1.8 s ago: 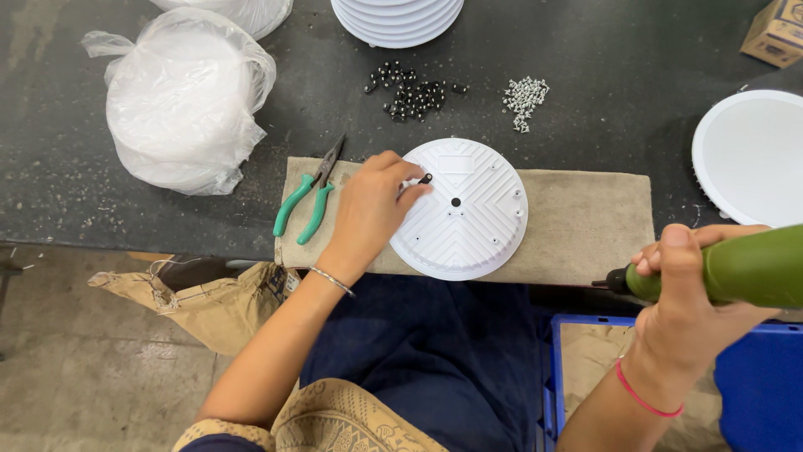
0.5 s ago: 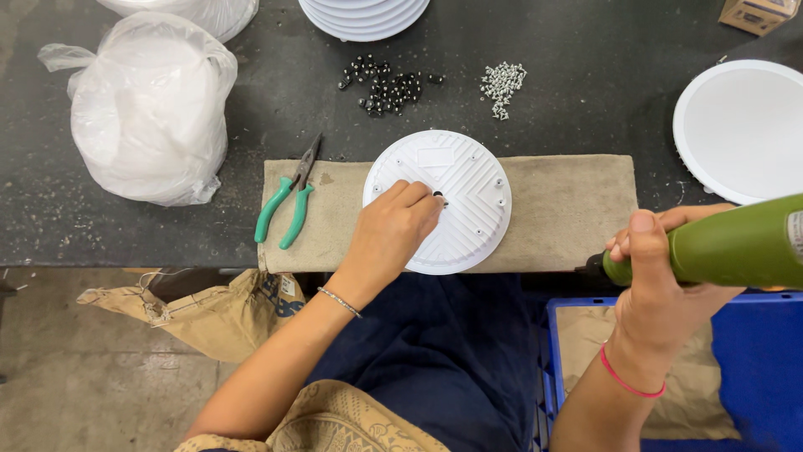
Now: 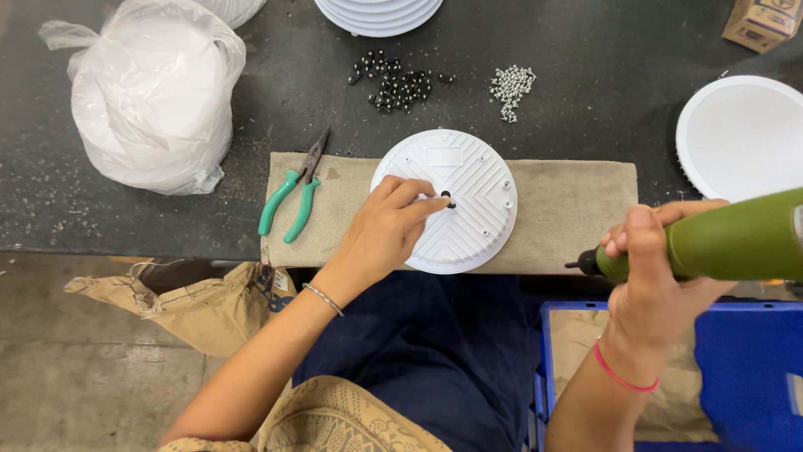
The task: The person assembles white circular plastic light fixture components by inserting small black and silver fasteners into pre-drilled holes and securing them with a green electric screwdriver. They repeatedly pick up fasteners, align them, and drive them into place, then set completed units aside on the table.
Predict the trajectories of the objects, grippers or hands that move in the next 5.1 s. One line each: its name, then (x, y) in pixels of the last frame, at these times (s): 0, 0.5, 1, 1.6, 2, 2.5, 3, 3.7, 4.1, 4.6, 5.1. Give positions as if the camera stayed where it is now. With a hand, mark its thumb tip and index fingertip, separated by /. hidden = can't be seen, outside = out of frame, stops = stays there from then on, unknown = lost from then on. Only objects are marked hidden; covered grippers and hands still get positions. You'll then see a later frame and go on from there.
green electric screwdriver: (728, 241) (673, 159) (630, 129) (626, 129) (604, 115) (606, 102) (624, 112) (738, 103) (741, 130) (737, 153) (706, 137)
left hand: (420, 221)/(444, 201) (417, 242)/(444, 204) (420, 240)/(442, 201) (422, 237)/(438, 202) (422, 237)/(438, 201) (423, 234)/(438, 202) (425, 237)/(439, 202) (433, 227)/(438, 201) (439, 214)/(442, 204) (439, 217)/(442, 205) (429, 239)/(441, 208)
right hand: (639, 209)/(660, 224) (546, 146)/(561, 167) (501, 122)/(509, 143) (487, 126)/(500, 139) (483, 121)/(498, 136) (479, 117)/(492, 131) (483, 120)/(500, 135) (568, 100)/(578, 125) (582, 130)/(597, 148) (590, 150)/(606, 163) (562, 140)/(580, 155)

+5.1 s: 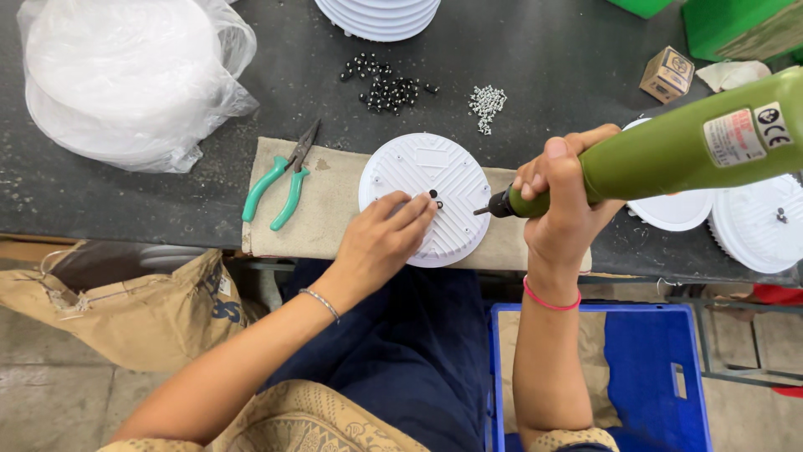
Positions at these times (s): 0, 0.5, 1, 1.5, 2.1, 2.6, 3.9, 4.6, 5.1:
green electric screwdriver: (652, 154) (575, 139) (553, 133) (540, 125) (571, 135) (565, 130) outside stops
white round ribbed fixture housing: (425, 200) (425, 200) (425, 200) (425, 200) (425, 200) (425, 200) (425, 200) (437, 236) (442, 204)
left hand: (416, 232)/(431, 204) (419, 234)/(431, 201) (419, 236)/(431, 202) (419, 237)/(432, 202) (447, 247)/(385, 152) (448, 260)/(378, 152) (386, 275)/(400, 268) (358, 292)/(376, 280) (372, 236)/(397, 226)
right hand: (557, 145)/(569, 159) (509, 135)/(522, 149) (499, 136)/(512, 149) (492, 135)/(504, 145) (513, 131)/(519, 143) (513, 131)/(518, 142) (509, 159)/(498, 149) (533, 183)/(486, 184) (507, 199)/(506, 190)

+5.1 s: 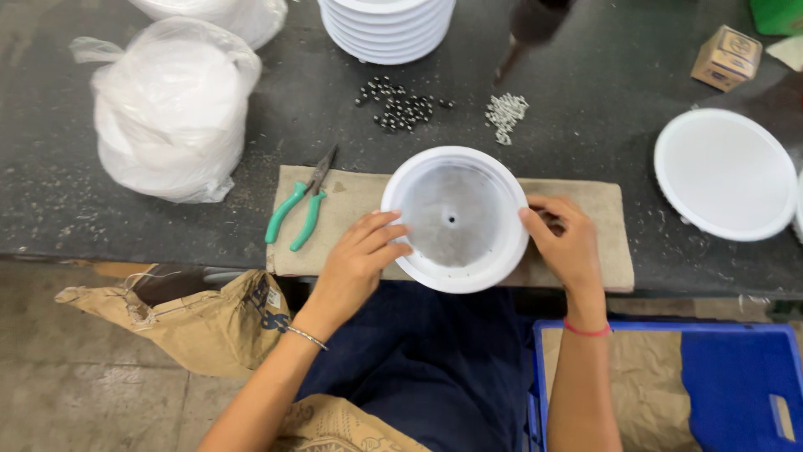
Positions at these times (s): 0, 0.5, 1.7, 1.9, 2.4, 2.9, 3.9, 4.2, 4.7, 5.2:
white translucent diffuser disc: hidden hidden (227, 138) (363, 222) (401, 233) (408, 255) (456, 255) (455, 230) (458, 220) (458, 219)
left hand: (385, 255)/(408, 244) (237, 133)/(249, 87) (107, 148)/(81, 140) (257, 202)/(249, 187) (316, 226)/(312, 207) (332, 246)/(333, 228) (381, 260)/(378, 225) (397, 243)/(390, 208) (416, 251)/(400, 210) (412, 254)/(394, 212)
right hand: (531, 210)/(531, 200) (574, 179)/(567, 180) (572, 191)/(561, 188) (489, 255)/(497, 221) (472, 261)/(476, 237) (478, 279)/(481, 251) (528, 271)/(539, 250) (520, 241)/(524, 223) (522, 227)/(527, 210) (529, 230)/(535, 211)

